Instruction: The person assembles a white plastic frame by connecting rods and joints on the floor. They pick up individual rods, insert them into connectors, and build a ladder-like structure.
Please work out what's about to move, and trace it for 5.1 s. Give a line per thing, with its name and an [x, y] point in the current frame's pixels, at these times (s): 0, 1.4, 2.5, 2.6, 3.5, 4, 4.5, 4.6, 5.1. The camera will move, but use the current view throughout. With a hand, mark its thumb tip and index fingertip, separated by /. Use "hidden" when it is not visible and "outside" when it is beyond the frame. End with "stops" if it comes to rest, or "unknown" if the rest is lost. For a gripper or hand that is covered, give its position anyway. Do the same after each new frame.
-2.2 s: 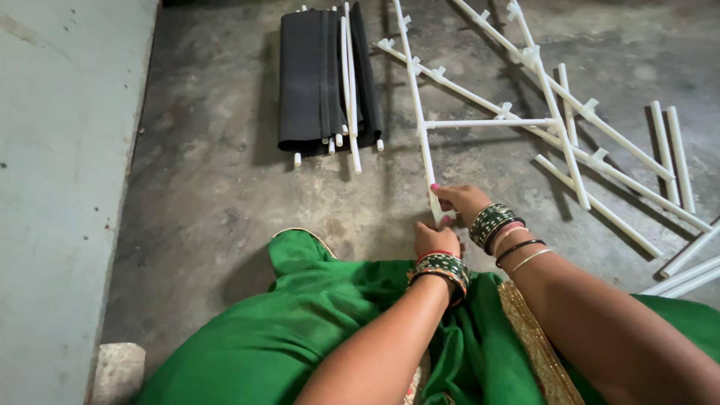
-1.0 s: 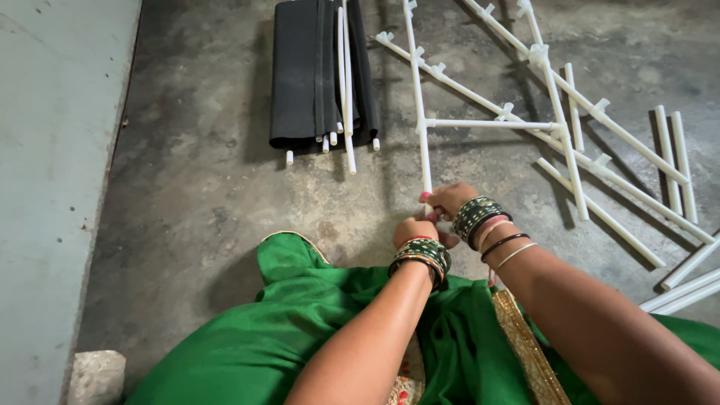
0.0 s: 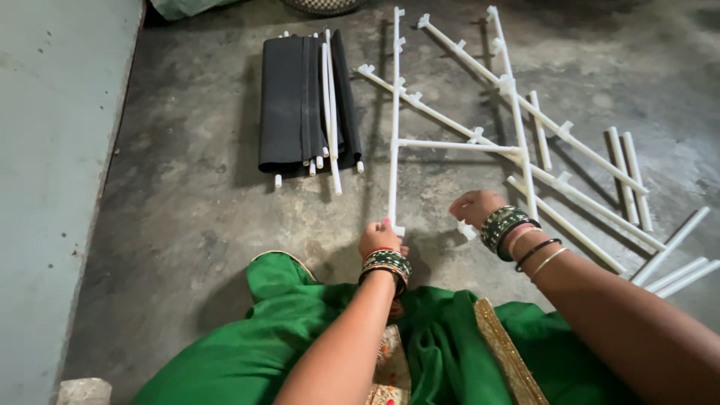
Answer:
white ladder-like plastic frame: [456, 137] [457, 139] [435, 131] stops
white plastic corner connector: [396, 231] [352, 208] stops
white plastic corner connector: [466, 231] [442, 230] [462, 232] [462, 231] [464, 232] [461, 230] [452, 229] stops
left hand: [388, 219]/[392, 231] [449, 234]/[445, 225] [467, 239]/[469, 224] [468, 239]/[468, 223] [465, 237]/[463, 222] [466, 223]/[473, 237] [467, 234]/[452, 237] [465, 226]/[457, 235] [466, 234]/[459, 236]
right hand: [456, 213]/[455, 210] [525, 205]/[533, 208] [484, 197]/[479, 193] [483, 196]/[479, 195] [474, 195]/[471, 192] [474, 194]/[471, 193] [470, 196]/[471, 195] stops

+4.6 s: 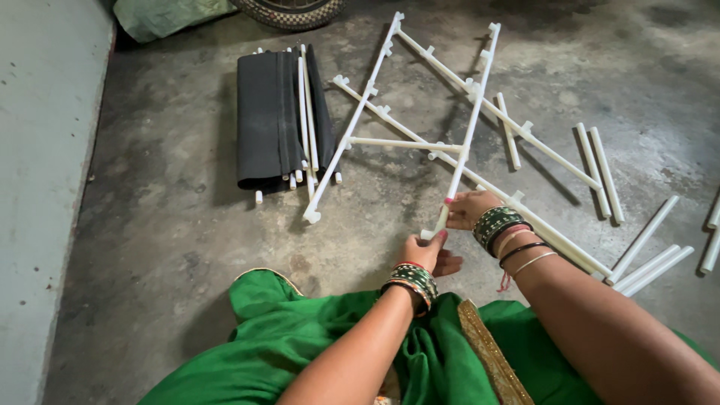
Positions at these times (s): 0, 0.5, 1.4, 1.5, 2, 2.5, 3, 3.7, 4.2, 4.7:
white ladder-like plastic frame: [411, 137] [411, 137] [412, 139] [412, 138] [413, 138] [413, 139] [420, 138] [433, 137] stops
white plastic corner connector: [431, 234] [431, 235] [436, 236] [435, 237] [444, 238] [442, 238] [466, 241] stops
left hand: [443, 230]/[437, 239] [445, 238]/[438, 240] [446, 236]/[447, 246] [447, 237]/[448, 248] [438, 228]/[440, 247] [434, 226]/[445, 245] [407, 216]/[408, 229] [465, 215]/[457, 211] [604, 205]/[574, 191] [637, 230]/[614, 214]
right hand: [449, 201]/[450, 200] [447, 203]/[450, 202] [449, 205]/[451, 204] [451, 205]/[452, 205] [456, 207]/[452, 208] [449, 213]/[447, 215] [461, 210]/[462, 213] [491, 202]/[489, 208] [613, 207]/[623, 212] [603, 251]/[633, 249]

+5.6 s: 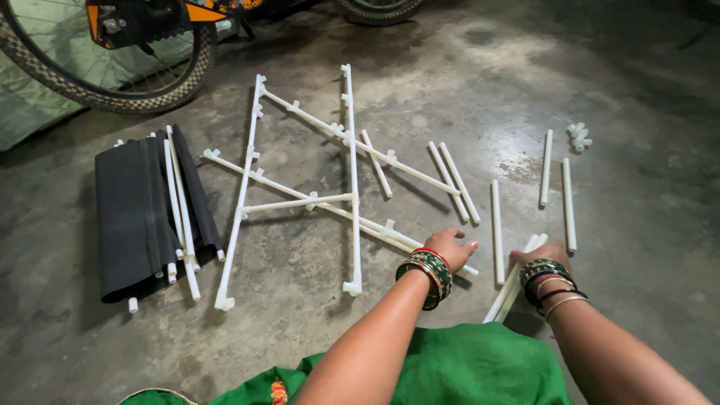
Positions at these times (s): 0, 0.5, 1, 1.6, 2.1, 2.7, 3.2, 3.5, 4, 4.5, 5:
white plastic corner connector: [352, 288] [352, 288] [352, 288] [352, 288] [352, 288] [352, 288] [362, 289] [358, 290] [360, 283] [366, 279] [371, 276]
short white plastic rod: [568, 205] [568, 205] [568, 209] [517, 181] [368, 203] [285, 281] [276, 299] [284, 301] [287, 296] [289, 286] [294, 284]
pair of short white plastic rods: [514, 279] [480, 269] stops
short white plastic rod: [546, 168] [546, 168] [546, 168] [516, 157] [487, 139] stops
left hand: [476, 245]/[462, 235] [473, 248]/[460, 239] [479, 248]/[466, 238] [463, 249]/[450, 239] [327, 209]/[314, 198] [215, 299]/[215, 299] [202, 307]/[204, 305] [207, 309]/[210, 308] [206, 308]/[210, 307] [226, 291]/[218, 292] [229, 290]/[227, 291]
right hand: [511, 253]/[541, 254] [497, 231]/[509, 225] [554, 248]/[565, 245] [519, 221]/[519, 213] [435, 211]/[420, 210] [348, 248]/[344, 246] [362, 267]/[362, 275] [353, 277]/[356, 279] [364, 289]/[360, 277] [357, 271]/[360, 258] [364, 267]/[365, 257]

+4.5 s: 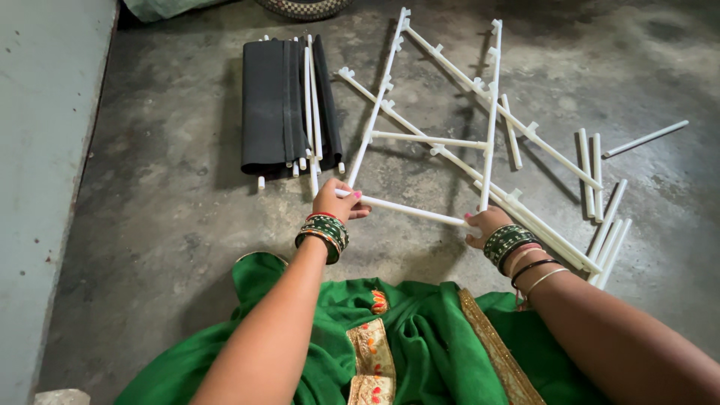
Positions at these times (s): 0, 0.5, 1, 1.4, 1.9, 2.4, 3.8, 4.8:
white plastic corner connector: [474, 230] [479, 229] [486, 232] [489, 230] [492, 235] [499, 246] stops
short white plastic rod: [405, 209] [411, 209] [417, 211] [423, 210] [420, 215] [432, 223] [434, 227] [430, 222]
left hand: [357, 192]/[350, 190] [362, 191]/[359, 191] [372, 193]/[372, 193] [380, 191]/[379, 187] [362, 228]/[364, 206] [364, 214]/[357, 200] [369, 194]/[366, 195] [357, 195]/[350, 195]
right hand: [464, 220]/[468, 211] [472, 219]/[472, 212] [480, 228]/[482, 224] [488, 209]/[487, 210] [441, 202]/[445, 183] [415, 225]/[415, 216] [421, 230]/[424, 225] [498, 193]/[496, 213]

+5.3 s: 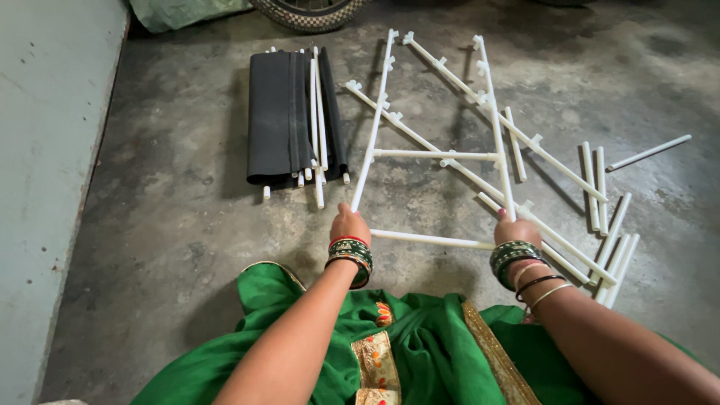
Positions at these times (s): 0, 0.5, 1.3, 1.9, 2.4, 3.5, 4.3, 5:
white ladder-like plastic frame: [435, 147] [438, 148] [439, 146] [437, 152] [437, 173] [424, 180] [444, 161] [457, 177]
short white plastic rod: [433, 240] [438, 241] [432, 238] [429, 247] [431, 275] [404, 306] [380, 287] [341, 233]
left hand: [356, 211]/[350, 212] [370, 212]/[371, 226] [361, 210]/[356, 215] [365, 216]/[362, 223] [365, 232]/[358, 238] [348, 186]/[345, 197] [366, 173]/[349, 151] [451, 246]/[449, 225]
right hand: [503, 208]/[510, 227] [501, 211]/[500, 225] [496, 221]/[496, 236] [487, 232]/[487, 244] [503, 223]/[502, 228] [498, 178]/[490, 191] [517, 190]/[503, 204] [478, 203]/[473, 206]

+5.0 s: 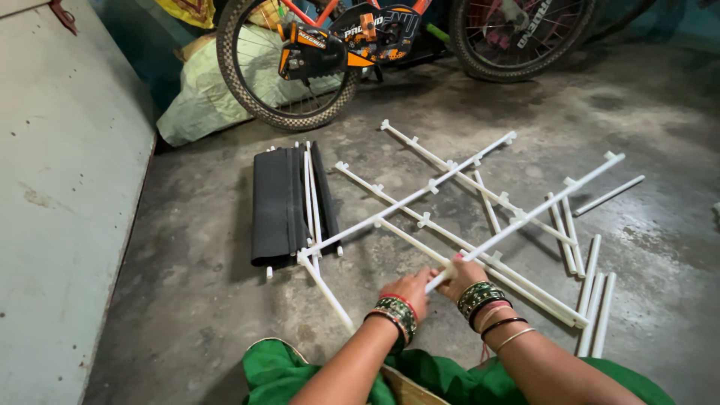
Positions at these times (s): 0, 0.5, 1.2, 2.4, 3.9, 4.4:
white ladder-like plastic frame: [433, 234] [403, 249] [407, 243] [407, 243] [407, 243] [397, 238]
short white plastic rod: [332, 299] [293, 303] [291, 295] [291, 295] [291, 295] [287, 284]
short white plastic rod: [523, 292] [523, 292] [523, 292] [523, 292] [488, 234] [453, 216]
left hand: [428, 299]/[425, 279] [368, 314]/[369, 309] [470, 270]/[455, 255] [516, 275]/[513, 269] [459, 240]/[469, 229] [469, 231]/[467, 228]
right hand: [455, 256]/[453, 259] [462, 271]/[451, 278] [673, 233]/[644, 231] [601, 232]/[585, 236] [519, 252]/[523, 261] [477, 256]/[475, 259]

